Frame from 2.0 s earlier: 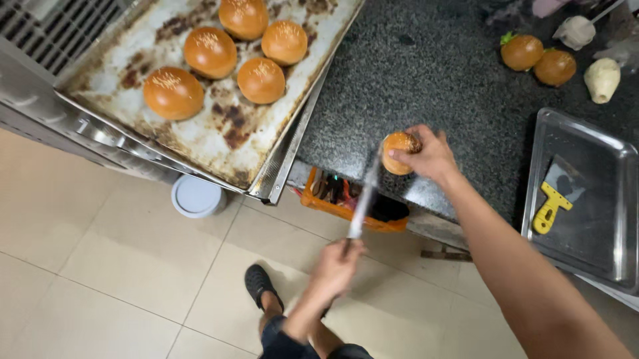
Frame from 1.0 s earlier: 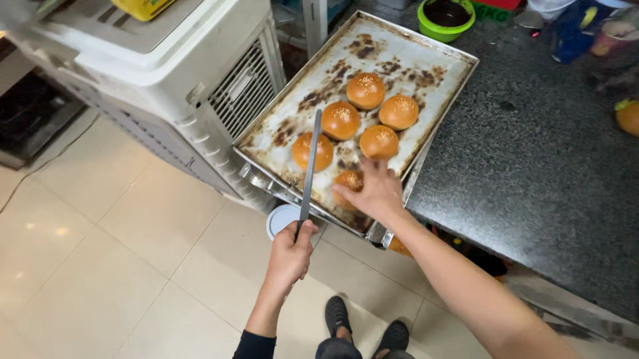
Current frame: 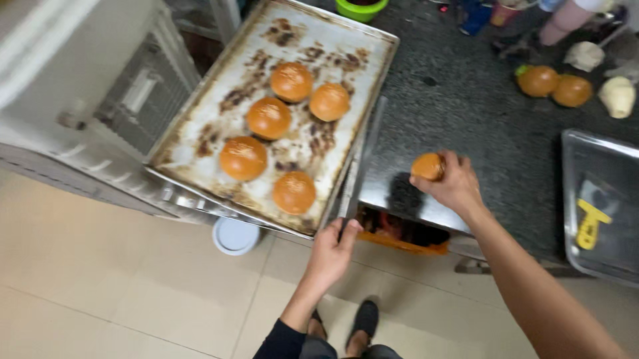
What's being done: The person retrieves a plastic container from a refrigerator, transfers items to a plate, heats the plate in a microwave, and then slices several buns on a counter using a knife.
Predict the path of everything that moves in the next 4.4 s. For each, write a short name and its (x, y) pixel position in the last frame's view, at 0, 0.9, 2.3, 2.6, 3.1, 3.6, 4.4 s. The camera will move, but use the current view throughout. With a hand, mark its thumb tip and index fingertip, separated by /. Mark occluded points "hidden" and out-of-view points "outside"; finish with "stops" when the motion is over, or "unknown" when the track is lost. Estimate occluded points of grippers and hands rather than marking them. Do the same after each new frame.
long bread knife: (359, 179) (440, 221) (445, 224) (450, 236) (460, 232) (462, 253) (447, 269)
sesame bun: (428, 168) (458, 200) (456, 195) (455, 195) (456, 197) (454, 198) (460, 199)
left hand: (353, 222)/(359, 232) (447, 243)/(456, 253) (456, 250)/(461, 263) (460, 255)/(467, 267) (469, 262)/(472, 277) (469, 269)/(470, 285) (453, 293)/(461, 306)
right hand: (415, 183)/(443, 154) (452, 212)/(460, 183) (450, 204)/(458, 180) (450, 203)/(461, 179) (449, 204)/(461, 181) (451, 204)/(463, 181) (456, 205)/(473, 179)

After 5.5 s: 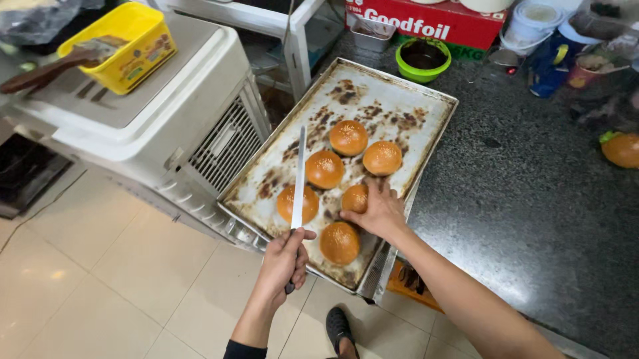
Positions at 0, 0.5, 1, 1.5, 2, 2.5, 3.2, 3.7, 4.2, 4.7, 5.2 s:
long bread knife: (299, 204) (315, 173) (398, 190) (464, 286) (480, 300) (486, 299) (487, 301) (488, 303) (494, 311) (501, 337) (509, 329)
sesame bun: (382, 158) (382, 159) (472, 216) (508, 277) (513, 275) (508, 276) (511, 277) stops
left hand: (300, 230)/(313, 238) (313, 200)/(325, 211) (390, 226)/(397, 238) (465, 315)/(472, 326) (483, 327)/(494, 339) (490, 324)/(503, 337) (493, 327)/(504, 340) (495, 331)/(507, 343) (504, 345)/outside (512, 357)/outside (520, 358)/outside
right hand: (344, 216)/(371, 178) (365, 169)/(385, 138) (459, 225)/(482, 200) (535, 293)/(552, 285) (512, 291)/(523, 262) (502, 289)/(514, 262) (503, 290)/(515, 262) (504, 289)/(517, 260) (504, 286)/(519, 260) stops

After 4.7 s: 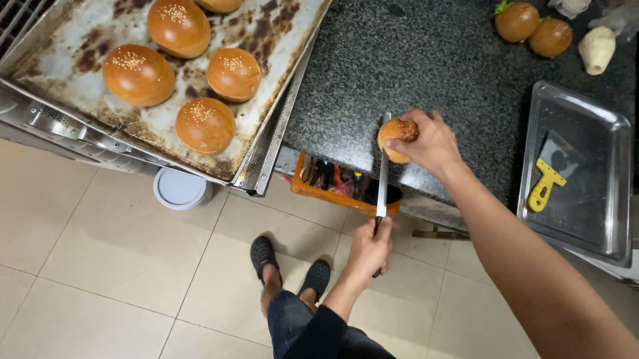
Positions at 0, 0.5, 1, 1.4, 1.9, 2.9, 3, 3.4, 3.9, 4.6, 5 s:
long bread knife: (382, 193) (391, 185) (396, 177) (398, 179) (394, 199) (218, 109) (179, 89) (73, 26) (41, 12) (170, 28) (330, 126)
sesame bun: (397, 140) (399, 137) (399, 136) (399, 137) (397, 139) (347, 54) (315, 37) (268, 25) (276, 35) stops
sesame bun: (139, 75) (139, 75) (139, 75) (139, 75) (139, 75) (139, 75) (139, 75) (139, 75) (131, 72) (286, 64) (394, 135)
left hand: (390, 208)/(397, 219) (397, 209)/(399, 223) (400, 205)/(400, 222) (402, 208)/(402, 224) (398, 217)/(398, 232) (231, 153)/(246, 164) (195, 140)/(215, 150) (82, 68)/(109, 87) (49, 51)/(80, 68) (173, 75)/(195, 93) (329, 157)/(337, 170)
right hand: (388, 145)/(405, 120) (390, 145)/(407, 119) (391, 143)/(409, 118) (392, 143)/(410, 119) (390, 145)/(409, 121) (339, 74)/(375, 18) (304, 54)/outside (248, 36)/outside (111, 74)/(115, 33) (277, 92)/(280, 31) (397, 158)/(386, 117)

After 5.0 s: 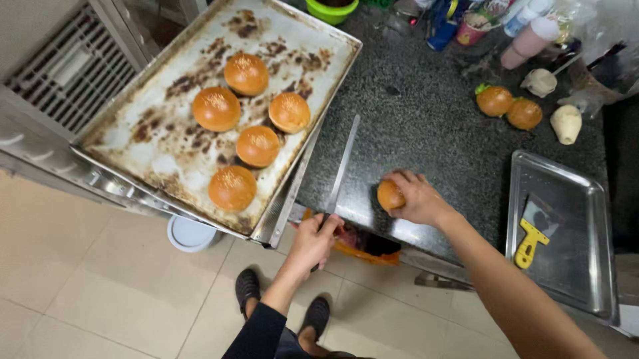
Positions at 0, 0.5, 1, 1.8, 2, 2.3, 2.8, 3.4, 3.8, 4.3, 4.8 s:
long bread knife: (335, 189) (359, 211) (368, 212) (373, 222) (373, 221) (375, 216) (379, 223) (382, 236) (384, 245) (391, 230) (394, 230)
left hand: (334, 216)/(341, 227) (360, 235)/(367, 243) (370, 234)/(380, 240) (378, 240)/(387, 250) (379, 246)/(387, 255) (380, 240)/(387, 250) (385, 246)/(392, 256) (389, 254)/(393, 264) (392, 256)/(393, 273) (396, 251)/(399, 266) (400, 253)/(400, 267)
right hand: (394, 215)/(384, 180) (390, 212)/(404, 176) (384, 208)/(396, 176) (383, 204)/(393, 176) (384, 200)/(395, 173) (385, 201)/(396, 176) (386, 195)/(399, 171) (387, 196)/(401, 172) stops

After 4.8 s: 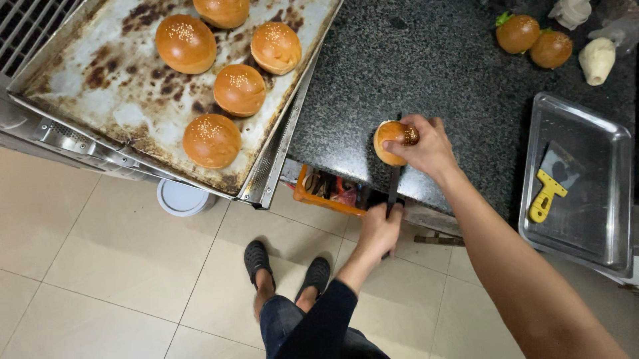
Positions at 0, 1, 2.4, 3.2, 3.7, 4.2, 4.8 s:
long bread knife: (393, 185) (348, 209) outside (111, 25) (350, 129) (373, 164) (379, 162)
sesame bun: (394, 143) (396, 144) (135, 101) stops
sesame bun: (186, 44) (186, 44) (186, 44) (250, 29) (404, 141) (407, 151) (404, 148)
left hand: (399, 210)/(399, 225) (346, 242)/(355, 251) outside/(32, 91) (114, 69)/(141, 84) (340, 168)/(348, 179) (374, 189)/(383, 199) (383, 189)/(392, 199)
right hand: (386, 148)/(406, 122) (387, 155)/(416, 114) (112, 74)/(153, 30) (220, 51)/outside (387, 156)/(412, 119) (413, 155)/(434, 120) (390, 160)/(408, 125)

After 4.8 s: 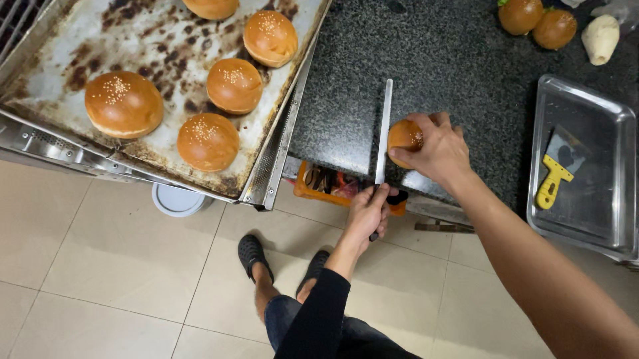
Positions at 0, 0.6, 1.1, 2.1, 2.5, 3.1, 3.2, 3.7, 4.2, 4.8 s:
long bread knife: (381, 160) (383, 172) (383, 165) (389, 192) (395, 193) (402, 188) (403, 181) (402, 198) (404, 205) (410, 199)
left hand: (386, 187)/(396, 197) (388, 192)/(396, 204) (386, 193)/(393, 204) (398, 214)/(400, 228) (402, 215)/(402, 231) (409, 211)/(410, 224) (409, 209)/(412, 223) (408, 217)/(403, 236) (408, 225)/(408, 241) (412, 220)/(408, 235)

